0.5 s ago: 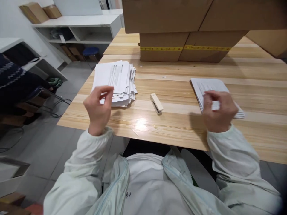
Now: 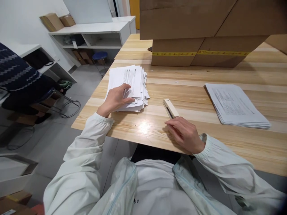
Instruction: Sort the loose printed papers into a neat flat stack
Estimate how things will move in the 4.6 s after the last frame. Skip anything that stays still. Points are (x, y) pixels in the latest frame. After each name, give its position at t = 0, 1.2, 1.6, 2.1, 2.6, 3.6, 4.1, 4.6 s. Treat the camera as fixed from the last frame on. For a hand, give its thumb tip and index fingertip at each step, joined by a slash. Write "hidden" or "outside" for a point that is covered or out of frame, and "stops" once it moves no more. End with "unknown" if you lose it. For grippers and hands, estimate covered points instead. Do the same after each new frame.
printed paper set with bold headings: (123, 81) (123, 81) (125, 80) (127, 81) (132, 90) (128, 93) stops
left hand: (133, 100)/(130, 89) (137, 96)/(133, 91) (133, 89)/(132, 93) (129, 90)/(129, 82) (132, 92)/(132, 89) (135, 91)/(131, 91) (135, 91)/(133, 91) (135, 91)/(134, 91)
right hand: (170, 127)/(165, 125) (168, 126)/(165, 125) (168, 126)/(165, 124) (169, 124)/(165, 121) (146, 94)/(143, 91) (133, 94)/(135, 91) (129, 98)/(135, 92) (132, 97)/(135, 91)

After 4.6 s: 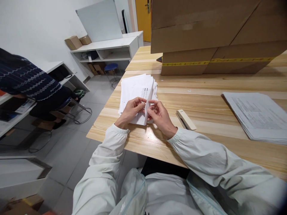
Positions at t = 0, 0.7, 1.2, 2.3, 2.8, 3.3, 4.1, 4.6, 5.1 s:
printed paper set with bold headings: (141, 104) (141, 104) (142, 104) (180, 154) (177, 151) (178, 153) (183, 158) outside (272, 145)
left hand: (149, 103)/(147, 102) (148, 104)/(147, 103) (148, 104)/(148, 103) (169, 149)/(147, 127) (201, 173)/(178, 145) (197, 169)/(180, 149) (171, 159)/(164, 142) (167, 155)/(167, 147) (159, 153)/(165, 145)
right hand: (146, 109)/(148, 102) (143, 111)/(148, 103) (146, 108)/(150, 102) (200, 147)/(201, 130) (185, 173)/(192, 149) (182, 177)/(197, 149) (203, 170)/(196, 165) (264, 168)/(248, 175) (260, 176)/(255, 193)

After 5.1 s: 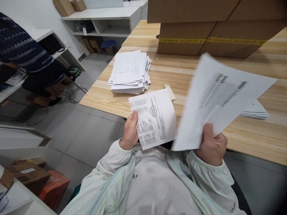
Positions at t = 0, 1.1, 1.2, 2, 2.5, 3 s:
printed paper set with bold headings: (217, 99) (180, 90) (180, 91) (190, 130) (191, 127) (189, 122)
left hand: (137, 109)/(145, 107) (161, 92)/(161, 89) (160, 92)/(160, 86) (169, 123)/(171, 112) (174, 126)/(176, 118) (171, 123)/(174, 112)
right hand: (205, 123)/(201, 137) (184, 98)/(184, 92) (184, 99)/(185, 92) (196, 122)/(191, 121) (199, 118)/(192, 116) (207, 76)/(202, 76)

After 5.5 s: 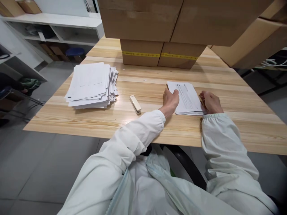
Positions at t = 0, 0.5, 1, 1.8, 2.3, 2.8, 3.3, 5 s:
printed paper set with bold headings: (187, 98) (179, 97) stops
faintly printed paper set: (89, 81) (89, 81) (89, 81) (85, 77) (122, 117) (119, 123) (126, 126) (158, 103)
left hand: (177, 89)/(168, 88) (193, 94)/(183, 84) (101, 95)/(98, 87) (85, 89)/(84, 83) (113, 132)/(110, 119) (111, 123)/(107, 112) (114, 126)/(113, 114) (100, 119)/(109, 118)
right hand: (204, 92)/(199, 95) (209, 93)/(210, 90) unknown

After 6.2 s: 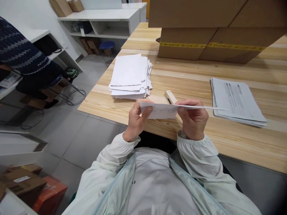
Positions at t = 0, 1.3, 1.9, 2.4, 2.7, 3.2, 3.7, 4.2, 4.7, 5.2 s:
faintly printed paper set: (168, 110) (196, 139) (196, 134) (197, 130) (198, 131) (195, 132) (194, 133) (208, 148) outside (240, 90)
left hand: (152, 106)/(153, 104) (185, 139)/(184, 130) (185, 133)/(184, 121) (183, 127)/(181, 114) (183, 128)/(183, 115) (183, 126)/(182, 114) (181, 126)/(183, 115) (189, 143)/(195, 129) (180, 112)/(174, 92) (155, 108)/(149, 98)
right hand: (177, 107)/(178, 104) (204, 124)/(202, 126) (205, 118)/(202, 118) (217, 115)/(219, 103) (177, 88)/(172, 84) (159, 89)/(158, 94) (160, 91)/(159, 93) (234, 89)/(225, 95) outside (262, 101)/(261, 107)

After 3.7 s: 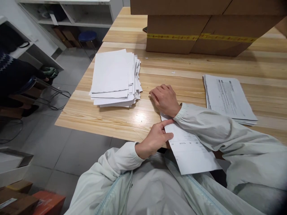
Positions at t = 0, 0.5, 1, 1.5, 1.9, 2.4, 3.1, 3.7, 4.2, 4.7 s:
faintly printed paper set: (191, 146) (209, 168) outside (233, 89) (232, 101) stops
blank-faced white paper set: (110, 71) (110, 71) (110, 71) (110, 71) (110, 71) (109, 70) (123, 89) (154, 131) (160, 132) (160, 131)
left hand: (176, 137)/(178, 121) (186, 159)/(191, 139) (174, 126)/(166, 102) (147, 119)/(139, 105) (118, 100)/(118, 97) (118, 87)/(118, 80) (127, 111)/(132, 108) (143, 131)/(121, 110) (148, 131)/(133, 111) (147, 131)/(130, 111)
right hand: (151, 95)/(150, 96) (235, 99)/(222, 102) outside (252, 98)/(252, 105) (253, 96)/(257, 88) (159, 119)/(153, 117) (158, 107)/(148, 107) (165, 125)/(164, 108) (173, 130)/(180, 112) (174, 129)/(178, 118)

